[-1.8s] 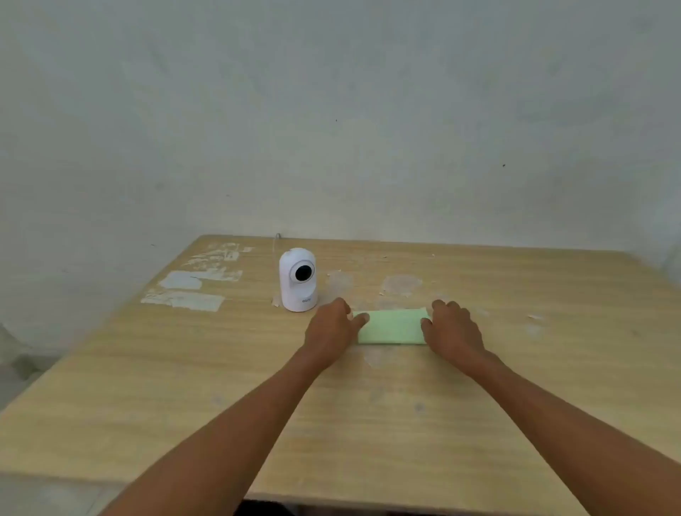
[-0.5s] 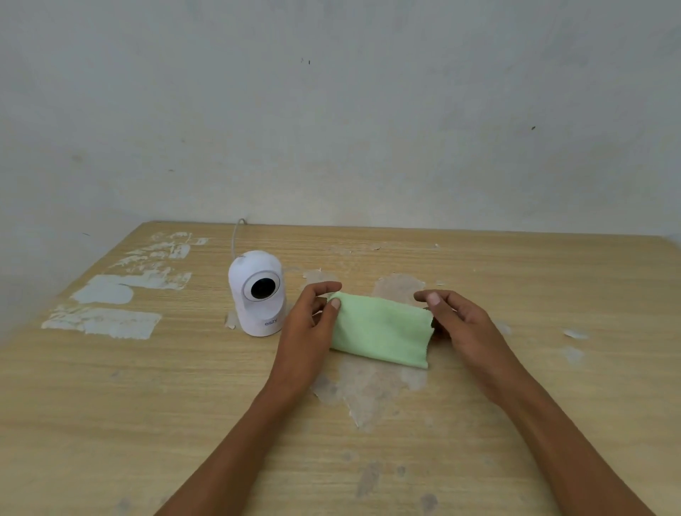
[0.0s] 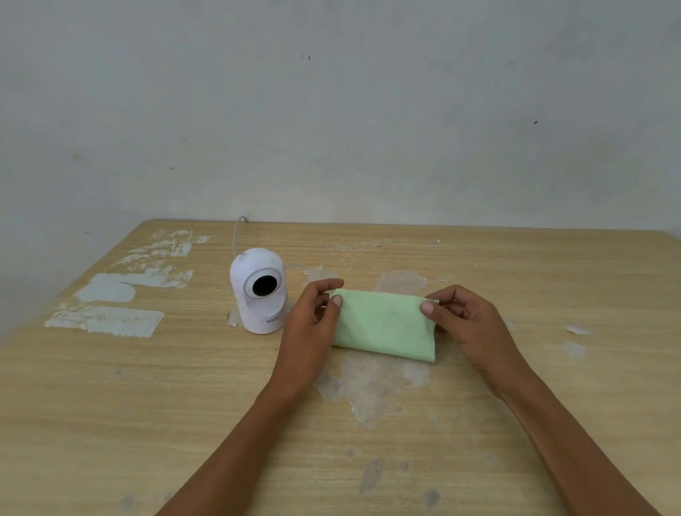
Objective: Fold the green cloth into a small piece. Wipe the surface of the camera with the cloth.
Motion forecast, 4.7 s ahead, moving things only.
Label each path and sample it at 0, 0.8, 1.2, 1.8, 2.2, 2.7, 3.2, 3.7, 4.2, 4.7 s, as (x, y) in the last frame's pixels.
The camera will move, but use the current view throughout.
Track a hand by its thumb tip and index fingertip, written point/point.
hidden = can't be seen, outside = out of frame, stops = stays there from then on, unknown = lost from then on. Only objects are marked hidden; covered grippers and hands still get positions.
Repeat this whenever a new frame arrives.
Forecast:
light green cloth: (383, 325) (398, 316) (394, 310) (389, 324) (386, 312) (384, 322) (381, 306) (327, 276) (305, 254) (272, 250)
left hand: (337, 296)/(345, 281) (365, 314)/(370, 299) (364, 307)/(350, 273) (382, 305)/(389, 303) (373, 303)/(363, 272) (366, 291)/(367, 305) (337, 310)/(337, 295) (195, 265)/(205, 257) (229, 275)/(224, 253) (240, 276)/(228, 248)
right hand: (424, 308)/(423, 307) (432, 286)/(433, 289) (427, 297)/(427, 282) (415, 299)/(399, 289) (409, 309)/(404, 283) (416, 296)/(400, 299) (394, 297)/(383, 286) (338, 265)/(328, 267) (306, 252)/(299, 238) (281, 270)/(273, 251)

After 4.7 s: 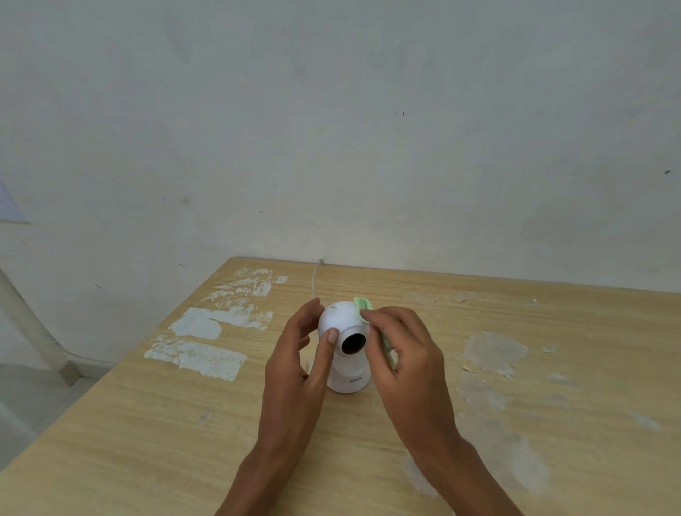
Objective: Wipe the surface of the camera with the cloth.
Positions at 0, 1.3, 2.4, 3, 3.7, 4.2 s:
light green cloth: (366, 307) (357, 301) (359, 305) (374, 320) (365, 307) (363, 325)
left hand: (334, 333)/(322, 301) (336, 334)/(315, 299) (337, 333)/(314, 298) (339, 334)/(315, 300) (338, 335)/(308, 297) (328, 333)/(302, 296)
right hand: (374, 330)/(367, 309) (377, 313)/(361, 298) (381, 342)/(369, 310) (387, 342)/(373, 311) (379, 321)/(365, 298) (373, 345)/(358, 317)

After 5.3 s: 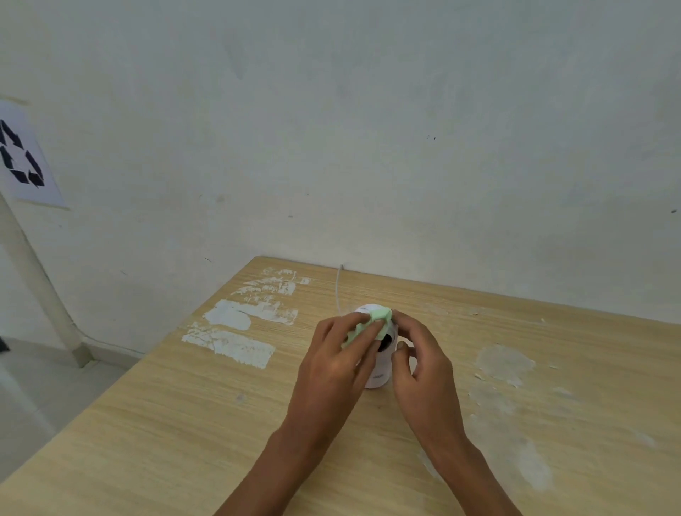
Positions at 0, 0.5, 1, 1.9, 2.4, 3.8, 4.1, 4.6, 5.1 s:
light green cloth: (372, 321) (352, 306) (357, 307) (348, 343) (352, 324) (370, 362) (365, 349) (370, 375) (366, 371)
left hand: (372, 342)/(377, 319) (347, 315)/(351, 295) (346, 315)/(360, 297) (354, 346)/(354, 339) (348, 327)/(357, 313) (370, 373)/(376, 361) (363, 359)/(371, 348) (365, 384)/(375, 378) (357, 379)/(365, 375)

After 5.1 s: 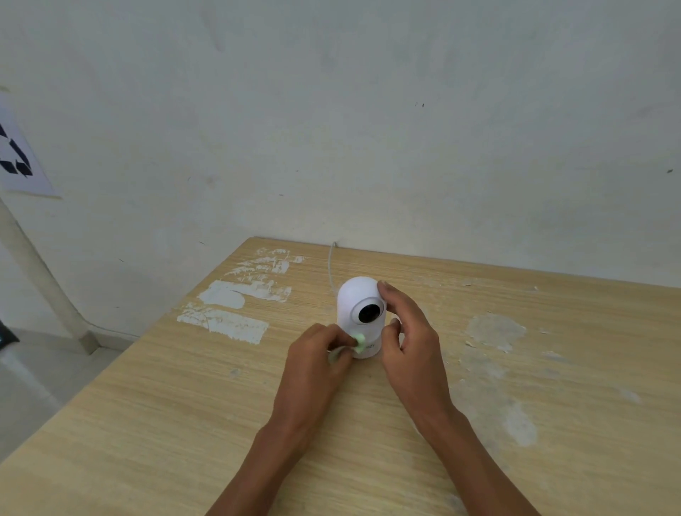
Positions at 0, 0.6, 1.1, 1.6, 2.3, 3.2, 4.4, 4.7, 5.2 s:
light green cloth: (358, 343) (338, 333) (348, 317) (350, 335) (349, 336) (355, 338) (363, 355) (347, 365) (369, 400)
left hand: (349, 350)/(356, 346) (335, 328)/(339, 322) (356, 325)/(347, 327) (357, 331)/(345, 329) (354, 329)/(346, 329) (347, 366)/(361, 337) (354, 366)/(366, 348) (342, 348)/(351, 339) (351, 365)/(362, 362)
right hand: (395, 325)/(384, 284) (396, 325)/(385, 285) (394, 324)/(383, 284) (395, 324)/(384, 284) (394, 325)/(383, 285) (395, 326)/(382, 284) (394, 325)/(384, 283) (399, 330)/(387, 306) (362, 379)/(356, 366)

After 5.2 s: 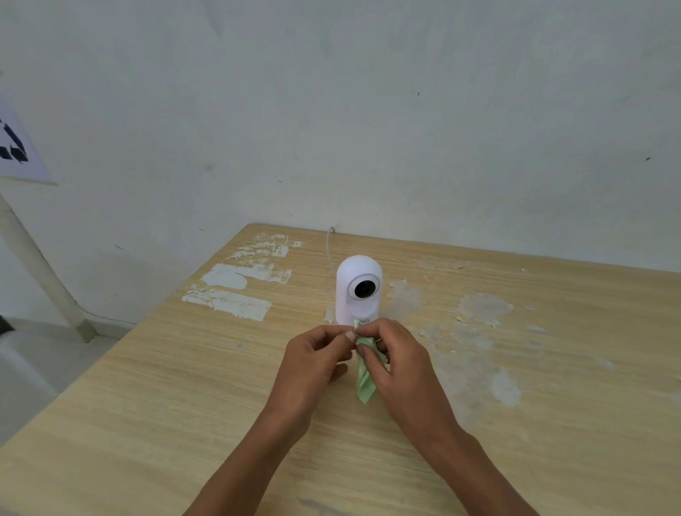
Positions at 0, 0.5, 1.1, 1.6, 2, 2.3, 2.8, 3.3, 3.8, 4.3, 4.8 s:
light green cloth: (367, 365) (388, 313) (373, 320) (404, 309) (375, 316) (353, 302) (373, 313) (394, 293) (382, 305) (364, 301) (358, 318)
left hand: (351, 334)/(361, 332) (354, 317)/(344, 262) (353, 314)/(342, 260) (352, 313)/(339, 259) (348, 302)/(339, 259) (340, 304)/(339, 261) (352, 302)/(341, 255) (354, 294)/(349, 255) stops
right hand: (361, 346)/(355, 335) (392, 303)/(387, 294) (369, 320)/(367, 315) (400, 307)/(398, 303) (369, 318)/(363, 309) (356, 309)/(348, 299) (367, 309)/(364, 299) (402, 279)/(400, 274) (390, 284)/(390, 279) (366, 290)/(364, 282) (364, 293)/(364, 290)

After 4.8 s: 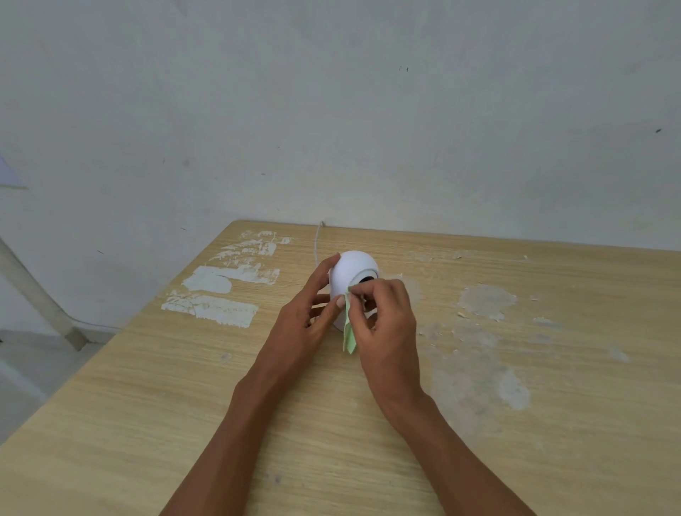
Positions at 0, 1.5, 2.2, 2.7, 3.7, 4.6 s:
light green cloth: (350, 322) (382, 339) (385, 296) (374, 340) (363, 346) (308, 311)
left hand: (344, 297)/(336, 252) (338, 286)/(336, 252) (360, 261)/(342, 267) (359, 257)/(344, 251) (358, 257)/(349, 243) (305, 304)/(300, 289)
right hand: (356, 294)/(356, 290) (382, 311)/(378, 307) (383, 273)/(366, 263) (378, 321)/(380, 312) (368, 325)/(362, 324) (372, 278)/(351, 248)

